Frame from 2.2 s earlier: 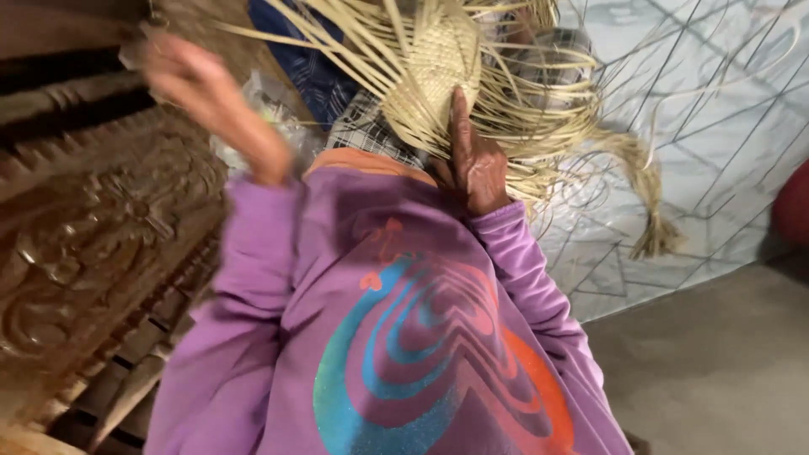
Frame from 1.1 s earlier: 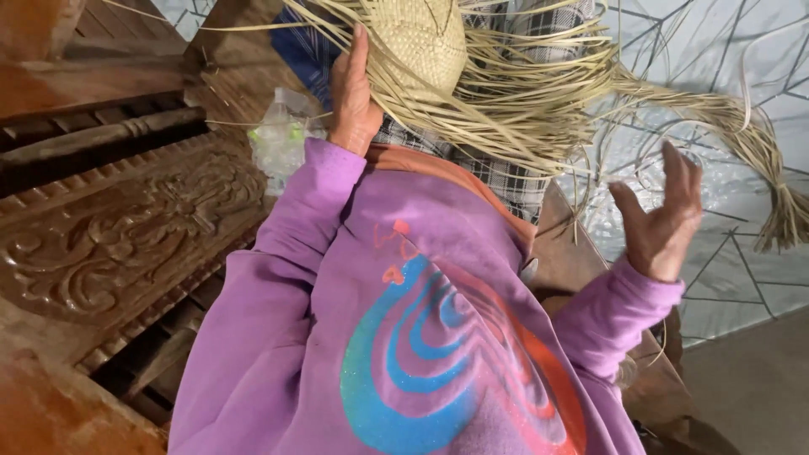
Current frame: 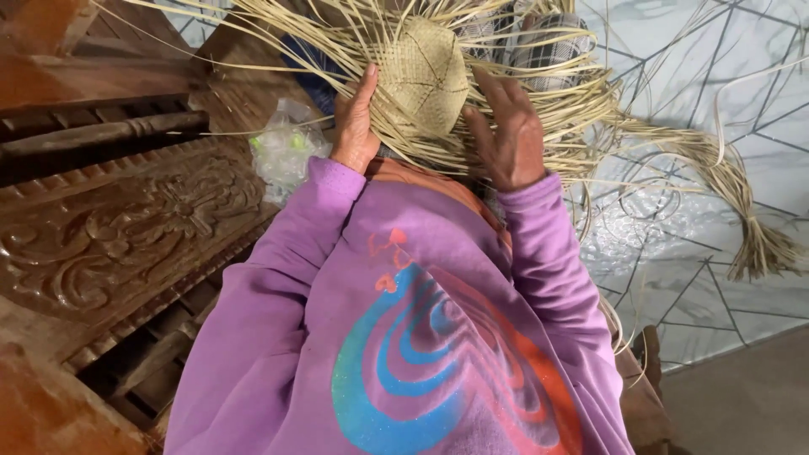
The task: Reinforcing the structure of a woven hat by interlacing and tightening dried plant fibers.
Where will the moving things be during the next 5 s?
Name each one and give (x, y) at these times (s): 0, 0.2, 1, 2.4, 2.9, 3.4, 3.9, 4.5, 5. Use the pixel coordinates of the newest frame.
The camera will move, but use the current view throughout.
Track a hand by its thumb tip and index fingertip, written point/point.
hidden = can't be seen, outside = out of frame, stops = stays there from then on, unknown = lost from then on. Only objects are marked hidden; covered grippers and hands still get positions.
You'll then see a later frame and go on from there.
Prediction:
partly woven straw hat: (421, 76) (417, 69) (398, 65) (364, 53) (358, 44) (365, 42) (421, 75) (444, 64) (479, 66)
left hand: (371, 72)/(366, 92) (373, 68)/(377, 80) (348, 66)/(368, 69) (364, 79)/(350, 88) (359, 86)/(349, 77) (361, 85)/(342, 73) (395, 93)/(389, 75) (408, 64)/(418, 57) (437, 70)/(442, 57)
right hand: (458, 106)/(473, 70) (402, 121)/(431, 55) (433, 111)/(437, 129) (357, 111)/(365, 85) (345, 78)/(343, 68) (359, 65)/(358, 65) (176, 177)/(161, 169) (418, 97)/(447, 58) (429, 131)/(502, 48)

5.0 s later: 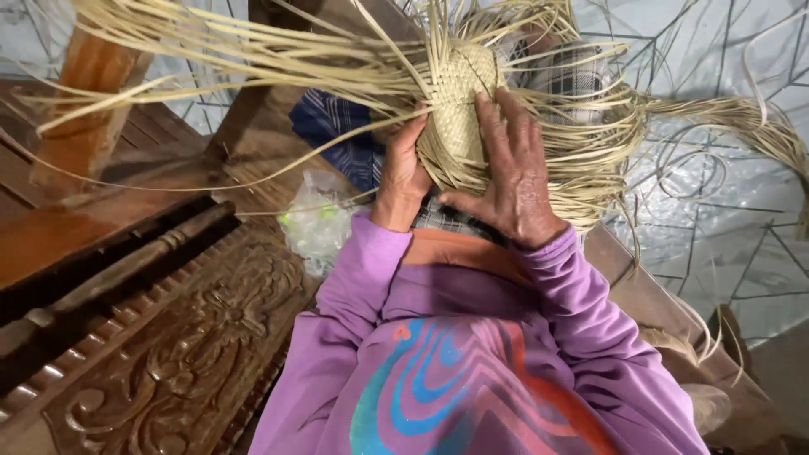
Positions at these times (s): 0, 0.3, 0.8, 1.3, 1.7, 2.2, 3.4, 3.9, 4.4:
partly woven straw hat: (460, 104) (467, 97) (460, 103) (449, 87) (446, 77) (450, 79) (432, 112) (425, 129) (426, 135)
left hand: (419, 112)/(420, 96) (432, 118)/(433, 102) (412, 122)/(410, 103) (420, 115)/(420, 98) (410, 111)/(416, 95) (405, 108)/(409, 98) (368, 113)/(394, 102) (391, 170)/(385, 159) (380, 149)/(365, 155)
right hand: (430, 200)/(480, 93) (430, 191)/(478, 86) (506, 134)/(499, 104) (411, 179)/(440, 85) (411, 182)/(445, 85) (399, 189)/(420, 97) (405, 184)/(440, 97) (418, 185)/(446, 106) (414, 188)/(449, 105)

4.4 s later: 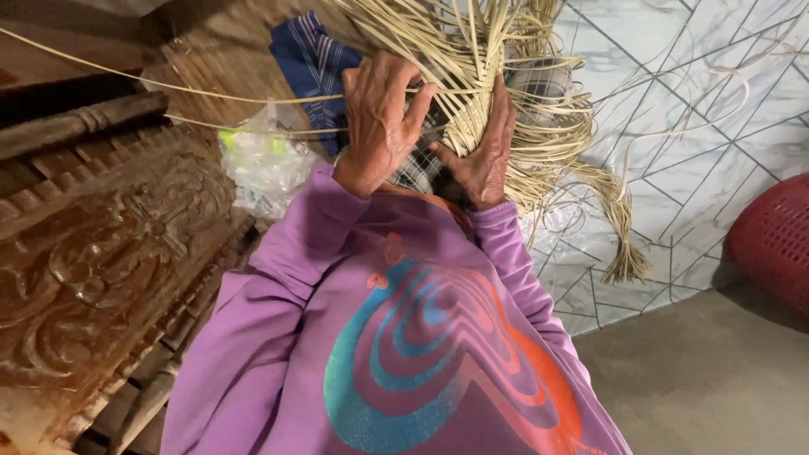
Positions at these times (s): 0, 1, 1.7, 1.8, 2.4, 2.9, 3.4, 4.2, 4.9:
partly woven straw hat: (475, 95) (478, 100) (478, 105) (478, 106) (473, 100) (471, 104) (473, 106) (479, 120) (480, 120)
left hand: (437, 84)/(421, 82) (450, 123)/(453, 126) (456, 121)/(453, 133) (456, 121)/(453, 132) (450, 122)/(448, 135) (433, 116)/(439, 96) (457, 127)/(452, 116) (456, 119)/(450, 141) (456, 139)/(458, 145)
right hand: (423, 142)/(498, 80) (430, 134)/(500, 79) (483, 136)/(488, 154) (465, 139)/(485, 154) (458, 133)/(467, 137) (461, 148)/(476, 143) (474, 131)/(468, 145) (507, 122)/(498, 134) (514, 119)/(505, 130)

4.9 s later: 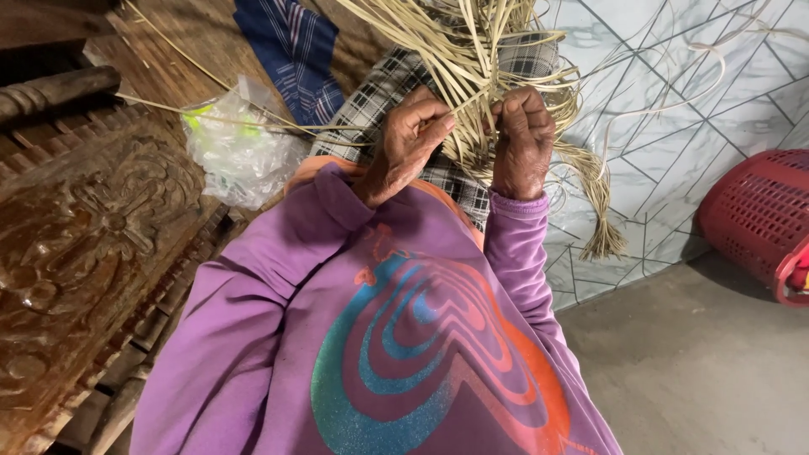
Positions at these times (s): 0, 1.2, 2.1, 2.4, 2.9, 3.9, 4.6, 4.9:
partly woven straw hat: (478, 101) (472, 92) (468, 78) (468, 81) (465, 80) (456, 79) (457, 75) (455, 68)
left hand: (452, 121)/(452, 128) (440, 96)/(437, 107) (416, 67)/(400, 87) (401, 105)/(404, 106) (433, 114)/(437, 102) (425, 109)/(428, 106) (426, 104)/(416, 104) (430, 103)/(421, 104)
right hand: (513, 102)/(502, 113) (634, 225)/(638, 220) (428, 151)/(493, 65) (429, 146)/(496, 60) (425, 161)/(487, 71) (415, 160)/(478, 73) (423, 162)/(481, 66) (432, 131)/(433, 96)

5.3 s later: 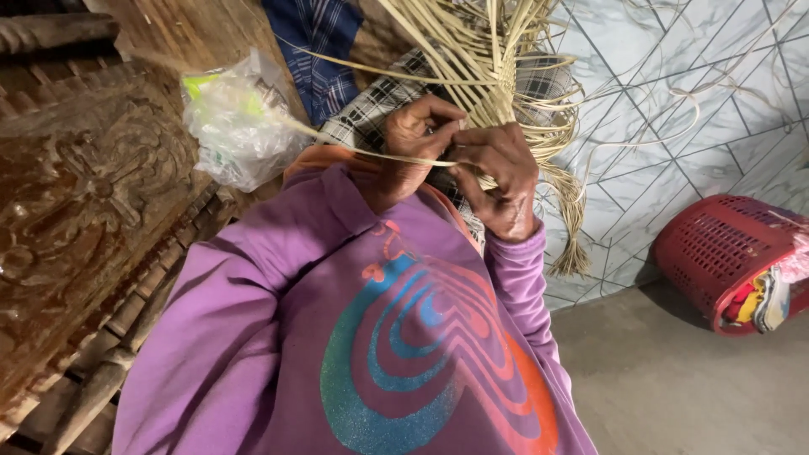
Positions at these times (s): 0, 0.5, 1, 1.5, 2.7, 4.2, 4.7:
blue striped cloth: (316, 53) (316, 53) (316, 53) (316, 53) (343, 20) (351, 39) (351, 39)
left hand: (462, 126)/(461, 116) (463, 116)/(460, 132) (456, 110)/(453, 129) (456, 108)/(454, 127) (380, 26)/(372, 36) (458, 104)/(459, 120) (465, 109)/(464, 127)
right hand: (447, 160)/(449, 153) (462, 164)/(463, 169) (586, 193)/(571, 201) (420, 174)/(502, 88) (457, 161)/(523, 104) (446, 142)/(522, 97) (487, 164)/(513, 130)

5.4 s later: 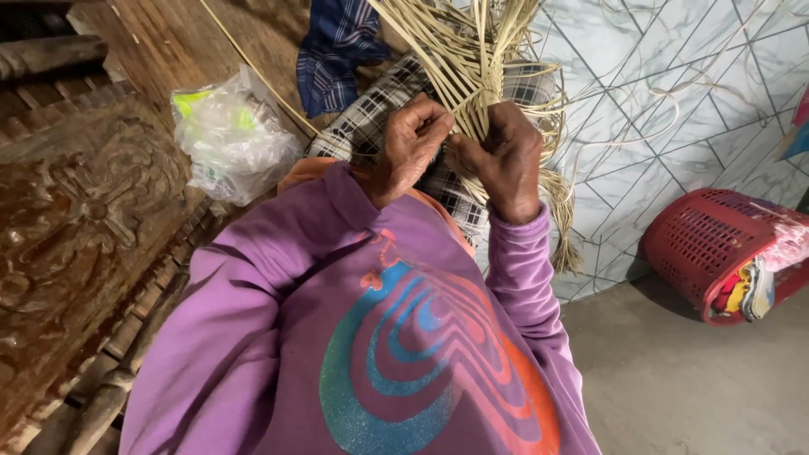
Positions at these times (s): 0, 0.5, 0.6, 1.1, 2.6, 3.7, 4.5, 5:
partly woven straw hat: (478, 95) (461, 111) (463, 110) (477, 104) (475, 81) (472, 87) (472, 96) (473, 96)
left hand: (452, 119)/(452, 134) (432, 114)/(427, 122) (433, 112)/(427, 120) (458, 117)/(450, 127) (453, 116)/(447, 125) (449, 109)/(453, 117) stops
right hand: (446, 127)/(477, 143) (626, 160)/(626, 149) (695, 161)/(697, 149) (492, 103)/(487, 100) (424, 138)/(473, 156) (471, 110)/(467, 114) (479, 132)/(470, 113) (474, 133)/(489, 119)

